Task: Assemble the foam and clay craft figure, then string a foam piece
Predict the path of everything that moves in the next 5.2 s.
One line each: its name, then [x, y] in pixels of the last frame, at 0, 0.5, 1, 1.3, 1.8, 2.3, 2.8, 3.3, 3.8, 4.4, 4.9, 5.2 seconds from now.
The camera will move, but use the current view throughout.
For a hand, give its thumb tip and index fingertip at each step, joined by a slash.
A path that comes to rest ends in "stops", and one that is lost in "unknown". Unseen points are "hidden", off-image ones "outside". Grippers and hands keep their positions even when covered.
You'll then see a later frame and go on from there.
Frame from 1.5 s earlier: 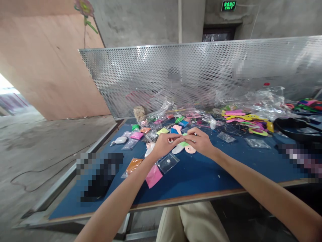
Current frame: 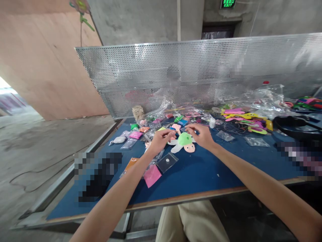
left hand: [175, 133]/[177, 134] [176, 135]/[178, 135] [165, 131]/[169, 131] [160, 132]/[160, 132] [161, 135]/[163, 135] [157, 135]/[162, 134] [179, 135]/[183, 133] [182, 140]/[183, 141] [179, 135]/[179, 133] [177, 139]/[181, 135] [179, 142]/[183, 139] [179, 142]/[183, 139]
right hand: [189, 130]/[186, 129] [188, 131]/[187, 131] [189, 133]/[183, 130] [189, 133]/[184, 130] [190, 131]/[187, 130] [190, 132]/[188, 131] [185, 137]/[182, 135] [183, 139]/[182, 137] [186, 135]/[185, 131] [187, 133]/[185, 133] [188, 133]/[185, 133] [191, 134]/[187, 131]

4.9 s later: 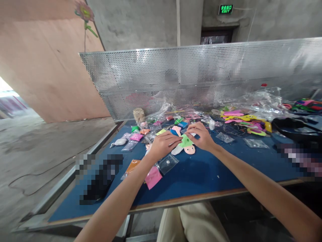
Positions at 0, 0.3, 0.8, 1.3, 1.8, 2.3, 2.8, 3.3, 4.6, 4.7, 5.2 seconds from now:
left hand: [179, 144]/[183, 140] [180, 144]/[183, 141] [183, 145]/[185, 143] [190, 149]/[191, 150] [189, 145]/[188, 144] [188, 144]/[188, 144] stops
right hand: [188, 135]/[186, 134] [191, 136]/[187, 133] [198, 144]/[196, 138] [195, 139]/[192, 136] [191, 145]/[188, 144] [192, 135]/[192, 141] [189, 144]/[187, 144] [189, 143]/[188, 143] [189, 143]/[189, 145] [189, 142]/[190, 144] [191, 141]/[188, 140]

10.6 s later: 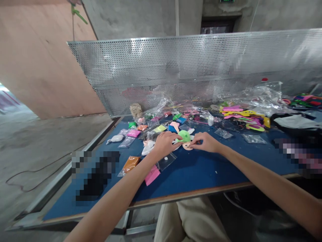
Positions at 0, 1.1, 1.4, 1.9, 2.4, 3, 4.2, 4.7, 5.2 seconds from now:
left hand: [184, 143]/[181, 140] [184, 147]/[186, 147] [185, 147]/[186, 147] [187, 144]/[188, 143] [186, 142]/[188, 145] [185, 139]/[187, 137] [188, 141]/[192, 145] [186, 140]/[189, 141] [184, 137]/[188, 138]
right hand: [191, 147]/[190, 147] [192, 146]/[191, 146] [192, 146]/[191, 147] [191, 144]/[190, 143] [189, 145]/[190, 144] [190, 142]/[190, 142] [189, 143]/[187, 142] [189, 143]/[185, 139] [190, 140]/[188, 139]

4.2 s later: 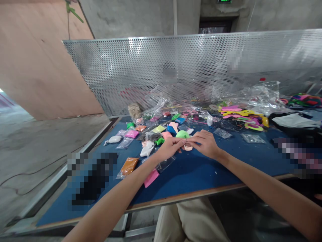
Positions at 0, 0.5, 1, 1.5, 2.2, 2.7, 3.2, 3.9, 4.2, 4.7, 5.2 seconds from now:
left hand: [187, 141]/[191, 145] [186, 140]/[188, 141] [183, 138]/[187, 139] [186, 141]/[187, 142] [179, 155]/[185, 155] [171, 147]/[176, 148] [172, 147]/[176, 149] [172, 147]/[177, 148] [172, 146]/[176, 148] [173, 146]/[177, 147] [174, 144]/[177, 145]
right hand: [189, 144]/[187, 142] [188, 143]/[184, 139] [190, 141]/[187, 139] [189, 143]/[187, 140] [192, 143]/[190, 142] [193, 162]/[184, 159] [192, 162]/[183, 157] [190, 162]/[182, 158] [186, 158]/[184, 156] [184, 153]/[184, 153] [192, 139]/[189, 137]

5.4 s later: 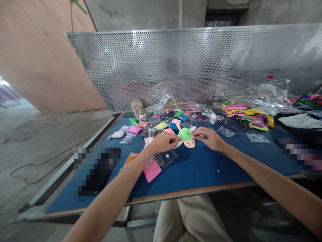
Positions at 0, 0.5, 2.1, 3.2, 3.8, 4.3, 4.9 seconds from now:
dark clay in small clear bag: hidden hidden hidden [155, 129] [159, 126] [163, 129] [164, 128]
right hand: [197, 137]/[191, 135] [197, 138]/[193, 139] [161, 132]/[157, 135] [188, 115]/[184, 112] [192, 116]/[188, 112] [186, 117]/[181, 119] [180, 124]/[178, 124]

